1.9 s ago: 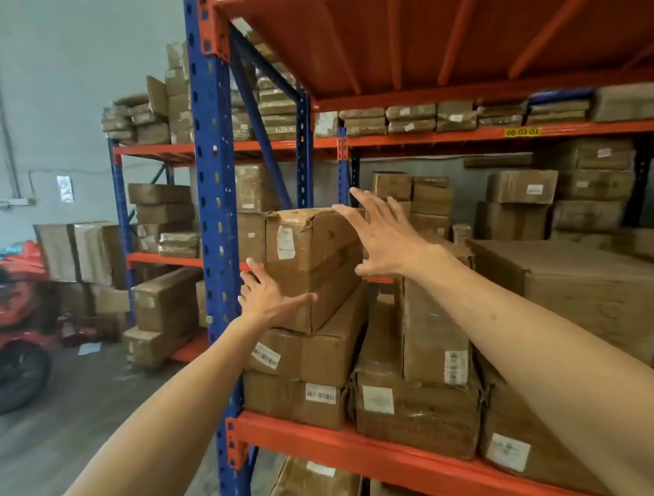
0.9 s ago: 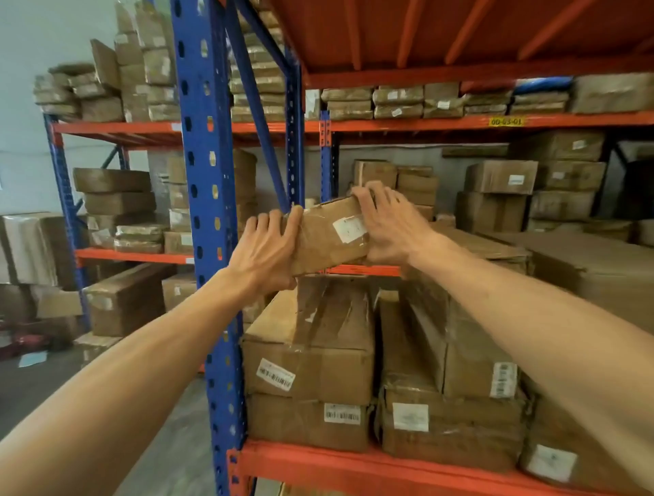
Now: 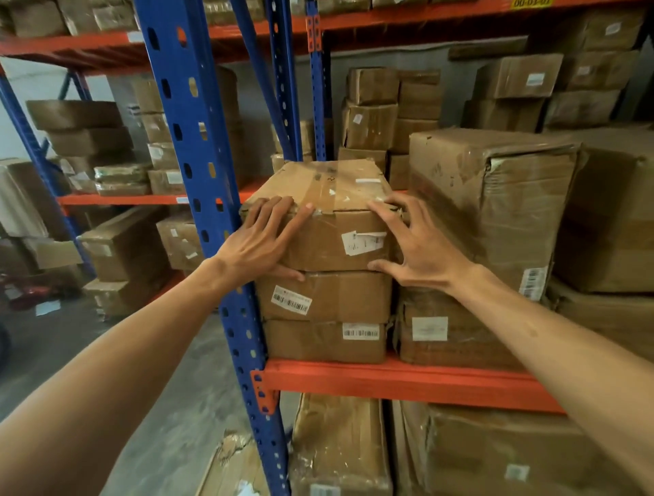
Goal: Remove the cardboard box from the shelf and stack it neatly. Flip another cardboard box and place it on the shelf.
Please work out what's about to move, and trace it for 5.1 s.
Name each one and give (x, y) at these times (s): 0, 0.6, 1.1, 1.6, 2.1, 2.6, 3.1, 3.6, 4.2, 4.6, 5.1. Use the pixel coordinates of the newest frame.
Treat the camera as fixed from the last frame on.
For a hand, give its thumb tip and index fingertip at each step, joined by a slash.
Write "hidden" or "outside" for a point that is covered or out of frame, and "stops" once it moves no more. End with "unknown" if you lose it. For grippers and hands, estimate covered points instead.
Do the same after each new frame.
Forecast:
cardboard box with torn white label: (322, 225) (319, 221) (331, 239) stops
taped cardboard box with barcode: (496, 210) (496, 210) (508, 225) (492, 220) (456, 197) (335, 153) (310, 163) (317, 163) (303, 162) stops
cardboard box marked 4028: (608, 215) (608, 215) (608, 215) (608, 215) (608, 215) (608, 215) (608, 215) (608, 215) (608, 215) outside (636, 193)
left hand: (303, 279)/(302, 204) (374, 230)/(349, 173) (555, 216)/(583, 124) (461, 217)/(574, 198) (415, 202)/(505, 151) (311, 198)/(317, 100) (297, 220)/(282, 122) (292, 217)/(282, 119) (589, 207)/(577, 95) outside/(624, 131) outside/(549, 150)
right hand: (370, 268)/(374, 201) (429, 193)/(421, 144) (508, 269)/(561, 213) (463, 291)/(551, 251) (452, 285)/(516, 224) (406, 194)/(395, 109) (372, 213)/(351, 120) (374, 208)/(364, 109) outside outside outside

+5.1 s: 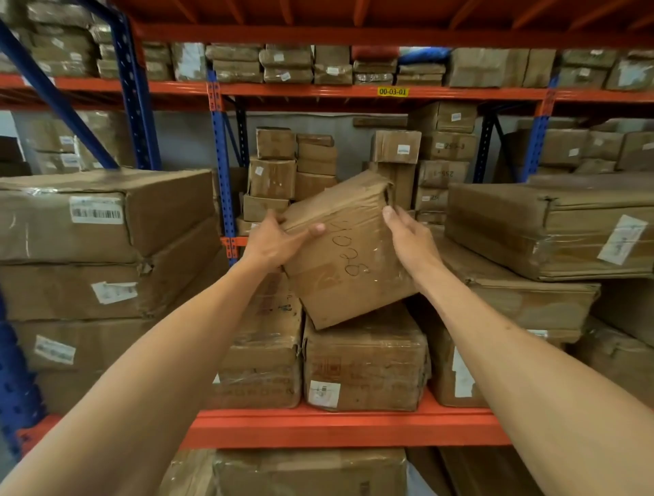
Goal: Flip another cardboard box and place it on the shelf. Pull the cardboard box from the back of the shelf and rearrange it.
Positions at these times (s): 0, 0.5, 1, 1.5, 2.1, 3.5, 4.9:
cardboard box marked 4028: (347, 251) (343, 251) (284, 232) (232, 270) (234, 270) stops
long cardboard box with slanted label: (557, 227) (557, 227) (557, 227) (557, 227) hidden (579, 232) (510, 210)
left hand: (326, 224)/(288, 215) (315, 223)/(287, 221) (220, 239)/(210, 253) (178, 269)/(150, 255) (191, 279)/(195, 215) (599, 224)/(560, 169) (433, 204)/(439, 212)
right hand: (390, 205)/(397, 208) (399, 254)/(394, 269) (338, 213)/(358, 214) (259, 216)/(285, 216) (252, 216)/(273, 218) outside/(619, 272) (604, 185)/(560, 191)

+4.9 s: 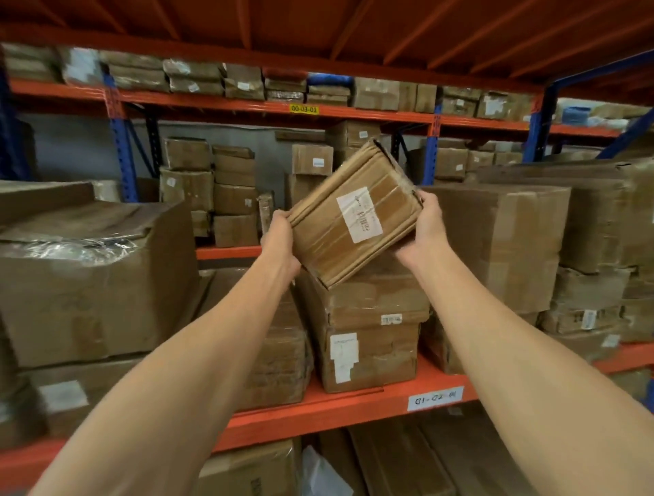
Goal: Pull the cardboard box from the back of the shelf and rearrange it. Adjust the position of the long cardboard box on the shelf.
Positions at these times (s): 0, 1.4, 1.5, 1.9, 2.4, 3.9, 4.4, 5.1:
long cardboard box with slanted label: (353, 215) (219, 275) (220, 276) (227, 273) (224, 278) (222, 267) stops
long shallow cardboard box with small label: (370, 297) (370, 297) (370, 297) (370, 297) (370, 297) (361, 284) (330, 272) (323, 287)
left hand: (290, 211)/(302, 218) (181, 265)/(178, 227) (182, 266)/(175, 230) (189, 266)/(192, 222) (229, 261)/(225, 218) (355, 274)/(339, 294) (309, 262)/(288, 277) (287, 273)/(265, 297)
right hand: (413, 194)/(391, 199) (240, 223)/(241, 230) (241, 222)/(240, 232) (263, 231)/(270, 249) (342, 219)/(336, 236) (418, 269)/(413, 285) (382, 253)/(381, 268) (365, 261)/(377, 282)

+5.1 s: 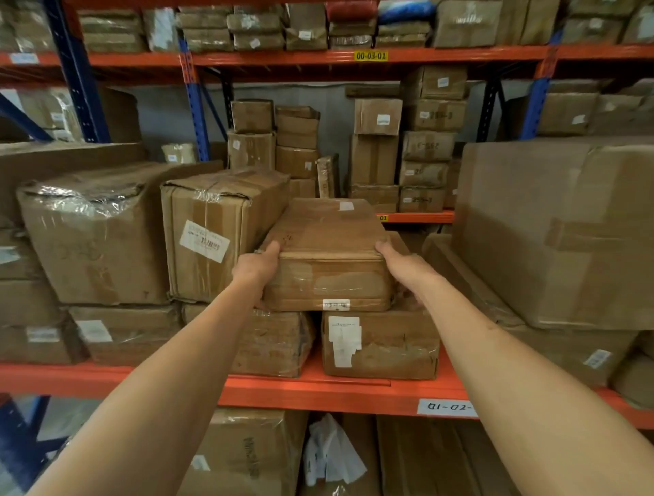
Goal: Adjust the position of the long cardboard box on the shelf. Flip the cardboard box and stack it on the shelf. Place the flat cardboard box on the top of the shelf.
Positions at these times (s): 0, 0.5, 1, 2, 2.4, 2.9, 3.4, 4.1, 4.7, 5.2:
long shallow cardboard box with small label: (327, 261) (330, 258) (330, 258) (338, 271) stops
cardboard box marked 3503: (562, 233) (562, 233) (562, 233) (583, 235) (553, 228) (515, 220) (478, 251) (483, 249) (496, 248) (504, 246)
left hand: (281, 242)/(263, 266) (275, 242)/(271, 241) (311, 279)/(306, 241) outside/(597, 139) (542, 124)/(509, 142) (433, 202)/(446, 197) (408, 284)/(428, 292) (451, 264)/(433, 211) (495, 240)/(478, 189) outside
right hand: (374, 236)/(397, 262) (379, 240)/(398, 262) (393, 235)/(403, 261) outside/(636, 313) (650, 280)/(624, 295) (634, 217)/(604, 224) (577, 207)/(574, 219) (565, 207)/(548, 211) (641, 223)/(624, 242) outside

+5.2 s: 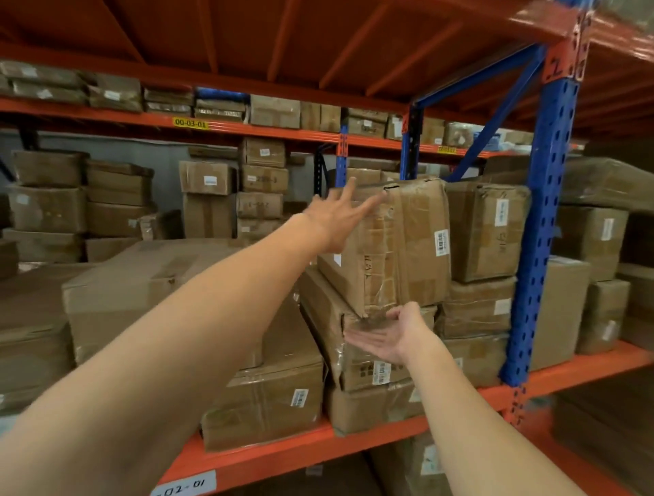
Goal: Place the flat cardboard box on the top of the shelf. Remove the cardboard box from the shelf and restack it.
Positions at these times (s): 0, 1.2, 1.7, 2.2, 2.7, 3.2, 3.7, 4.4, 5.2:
thin flat cardboard box: (363, 254) (257, 254) (122, 242) outside outside (6, 297) (34, 292) stops
cardboard box with brown tape and barcode: (421, 240) (421, 240) (421, 240) (421, 240) (421, 240) (421, 240) (421, 240) (424, 241) (389, 251)
left hand: (332, 237)/(383, 187) (193, 209)/(180, 201) (53, 219)/(42, 223) outside outside outside/(3, 269) (283, 255)/(274, 211) (386, 219)/(453, 197) (350, 279)/(359, 216)
right hand: (379, 317)/(359, 326) (302, 250)/(295, 257) (167, 231)/(165, 239) outside/(15, 237) (6, 306)/(37, 285) (54, 284)/(85, 248) (358, 246)/(372, 227) (392, 290)/(455, 254) (408, 289)/(415, 229)

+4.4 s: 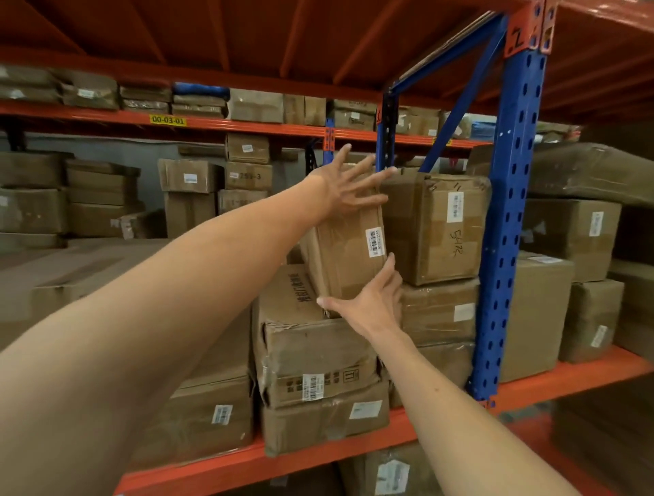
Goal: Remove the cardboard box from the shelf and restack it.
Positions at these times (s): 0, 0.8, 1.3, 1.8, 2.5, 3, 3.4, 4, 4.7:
cardboard box with brown tape and barcode: (347, 240) (316, 252) (307, 269) (314, 268) (343, 263) stops
cardboard box marked 54R: (439, 227) (439, 227) (439, 227) (439, 227) (439, 227) (444, 230) (443, 226) (449, 216) (441, 245)
left hand: (311, 217)/(386, 189) (270, 285)/(280, 213) (282, 320)/(272, 253) (299, 309)/(278, 251) (401, 221)/(388, 169) (438, 224)/(494, 210) (419, 225)/(480, 212) (417, 257)/(444, 160) (431, 288)/(425, 210)
right hand: (317, 297)/(395, 255) (340, 295)/(348, 226) (353, 312)/(342, 250) (353, 312)/(341, 244) (443, 277)/(516, 252) (413, 256)/(483, 232) (411, 261)/(482, 230) (458, 273)/(466, 184) (461, 287)/(447, 220)

